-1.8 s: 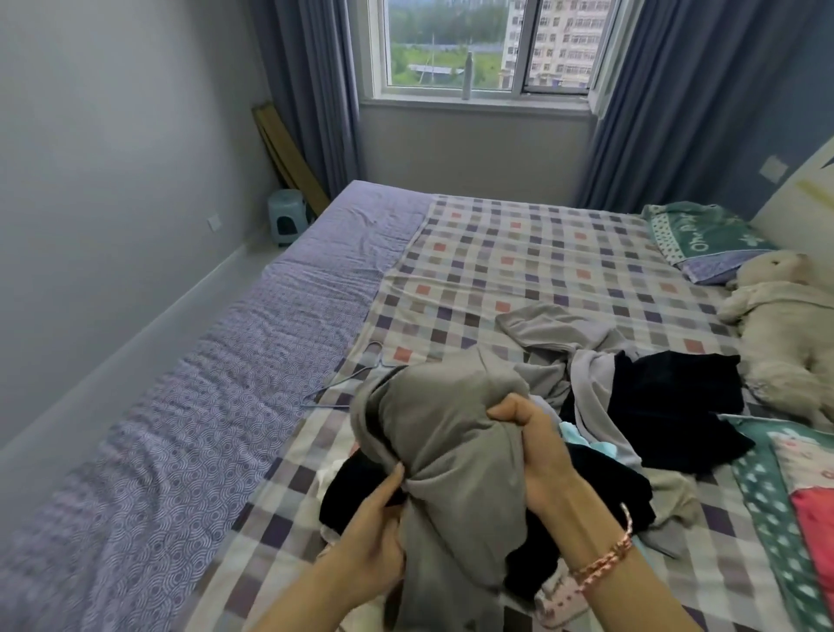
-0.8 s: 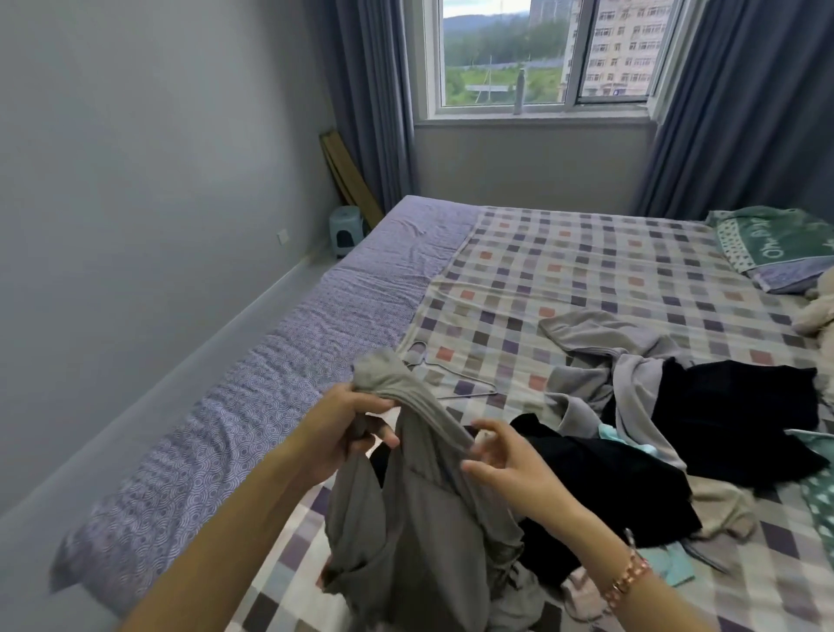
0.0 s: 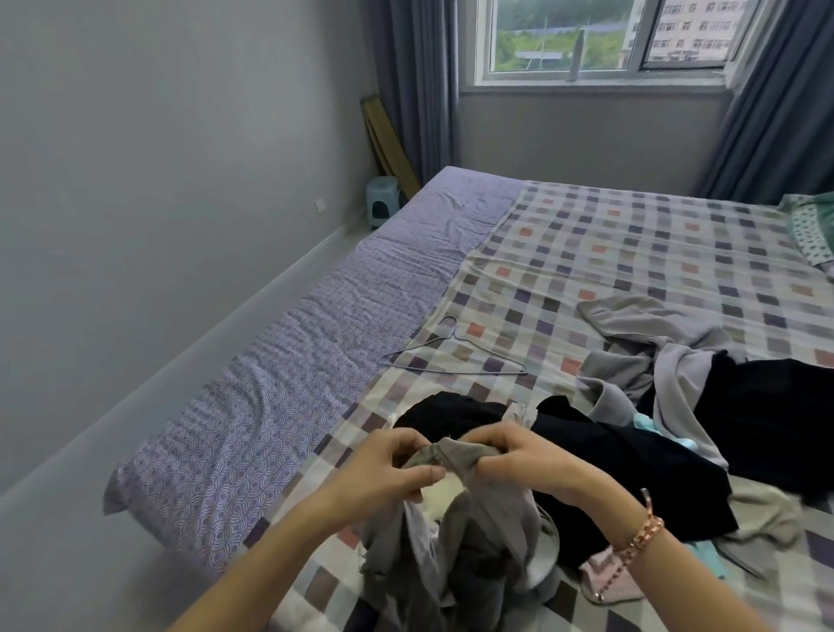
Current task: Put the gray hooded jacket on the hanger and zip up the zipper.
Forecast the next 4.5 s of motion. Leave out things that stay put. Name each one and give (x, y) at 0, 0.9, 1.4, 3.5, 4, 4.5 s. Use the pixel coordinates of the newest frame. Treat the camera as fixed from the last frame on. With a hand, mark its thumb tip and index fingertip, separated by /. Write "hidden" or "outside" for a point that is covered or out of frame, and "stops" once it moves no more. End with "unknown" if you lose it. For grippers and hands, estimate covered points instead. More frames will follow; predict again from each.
gray hooded jacket: (463, 541) (476, 561) (474, 574) hidden hidden (295, 570)
left hand: (448, 477)/(437, 466) (456, 489)/(475, 488) (443, 492)/(433, 515) unknown
right hand: (467, 471)/(443, 466) (454, 480)/(459, 507) (458, 515)/(477, 537) unknown

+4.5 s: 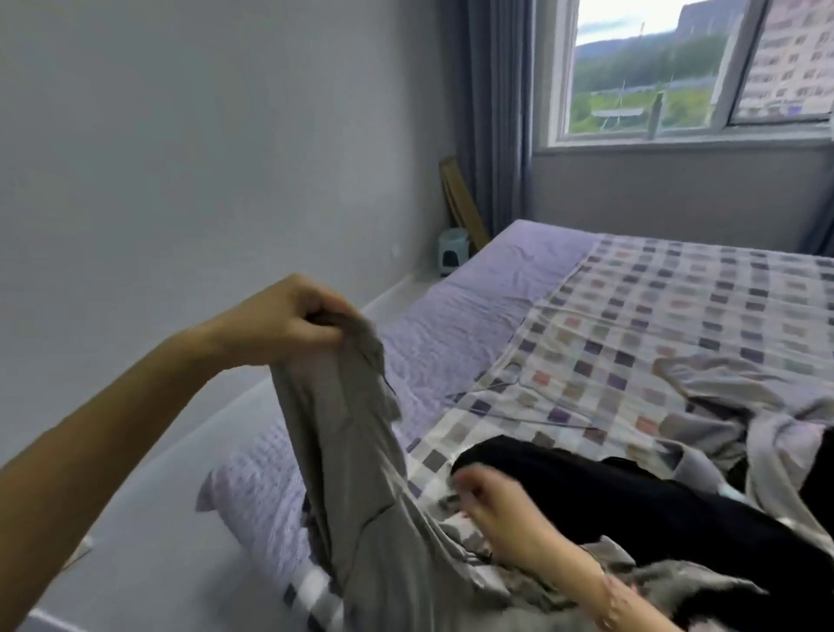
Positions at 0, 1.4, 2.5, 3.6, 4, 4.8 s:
gray hooded jacket: (384, 534) (452, 472) (490, 476) (493, 424) (487, 441) (472, 460)
light blue clothes hanger: (511, 401) (511, 401) (511, 401) (504, 354) (516, 398) (489, 396)
left hand: (355, 347)/(386, 345) (313, 375)/(296, 369) (396, 407)/(409, 412) (424, 401)/(425, 400) (416, 389)/(419, 386) (443, 397)/(427, 391)
right hand: (457, 508)/(442, 480) (584, 330)/(577, 317) (543, 401)/(544, 401) (506, 339)/(512, 352) (504, 375)/(523, 388) (472, 372)/(473, 382)

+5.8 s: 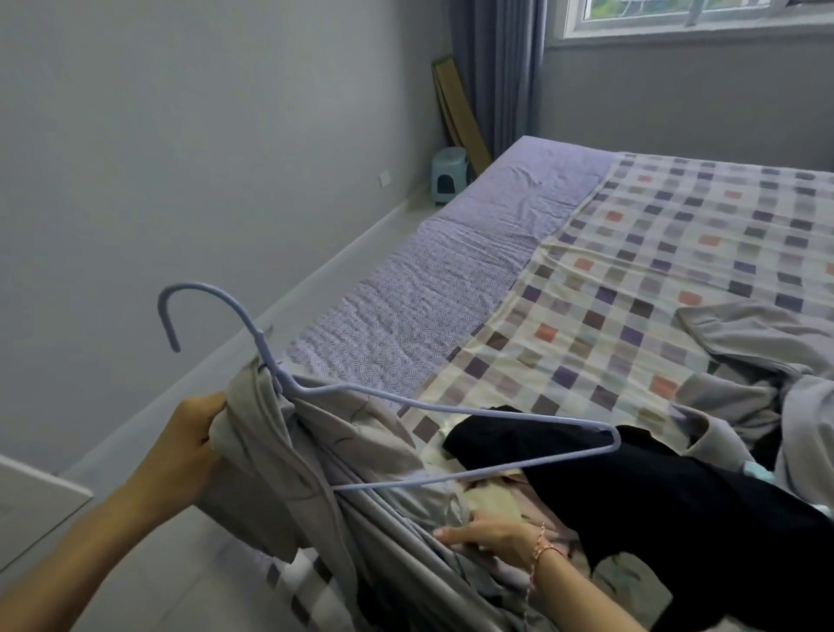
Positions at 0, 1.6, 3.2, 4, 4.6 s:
gray hooded jacket: (352, 508) (463, 485) (521, 453) (506, 472) (520, 507)
light blue clothes hanger: (339, 417) (414, 310) (502, 275) (515, 401) (508, 400)
left hand: (257, 421)/(296, 402) (369, 356)/(355, 401) (383, 300)/(388, 300) (471, 381)/(475, 380) (463, 521)/(473, 521)
right hand: (428, 555)/(457, 553) (454, 328)/(465, 320) (600, 276)/(594, 290) (565, 395)/(561, 400) (556, 537)/(542, 524)

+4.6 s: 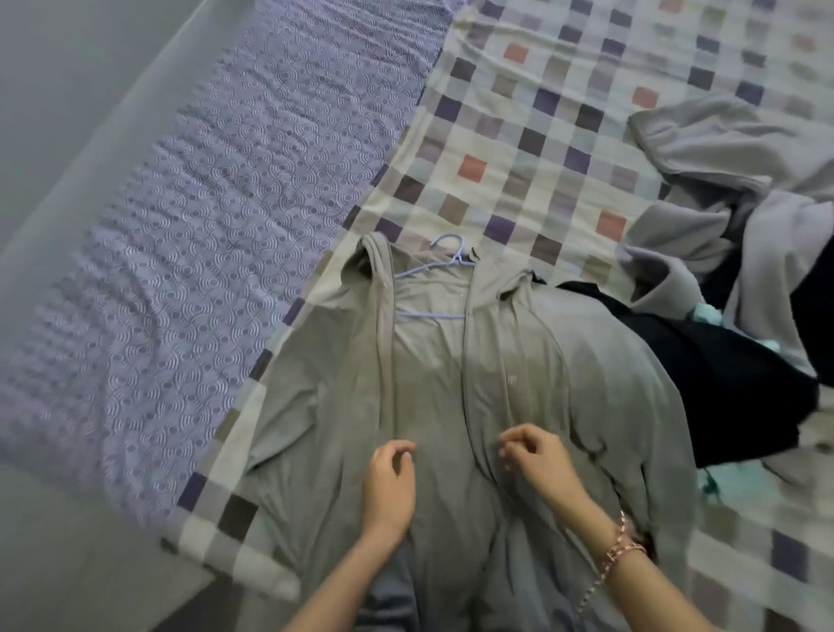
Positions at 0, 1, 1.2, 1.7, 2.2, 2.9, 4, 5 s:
gray hooded jacket: (469, 424) (470, 464) (474, 470) (478, 471) (473, 473) (478, 483) (475, 483) (473, 476)
left hand: (400, 454)/(412, 450) outside outside outside outside outside outside outside
right hand: (514, 448)/(499, 443) outside outside outside outside outside outside outside

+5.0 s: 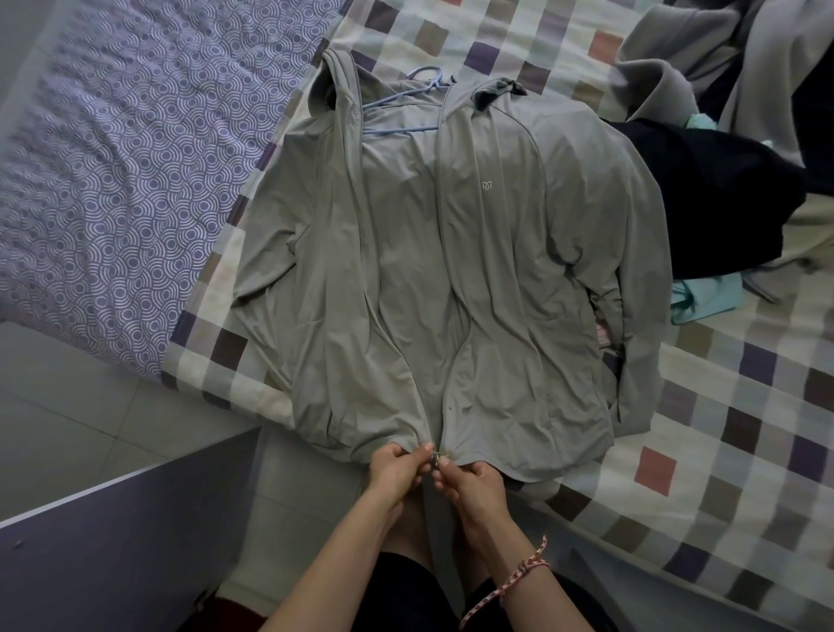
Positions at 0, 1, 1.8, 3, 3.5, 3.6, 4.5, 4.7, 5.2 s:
gray hooded jacket: (450, 280) (449, 280) (451, 279) (451, 291) (454, 294) (448, 286) (412, 173) (416, 158) outside
light blue clothes hanger: (414, 99) (414, 99) (414, 99) (414, 99) (414, 99) (414, 99) (412, 69) (396, 7) outside
left hand: (432, 444)/(425, 454) (434, 466)/(430, 477) (419, 462)/(415, 473) (423, 361)/(422, 367) (419, 297)/(381, 285) (417, 235)/(399, 232) (368, 97)/(366, 121) (396, 98)/(385, 114) (378, 113)/(342, 103)
right hand: (436, 462)/(434, 462) (438, 467)/(445, 475) (422, 463)/(429, 459) (435, 342)/(440, 343) (418, 205)/(427, 215) (412, 206)/(419, 214) (420, 63)/(428, 77) (393, 5)/(398, 39) outside

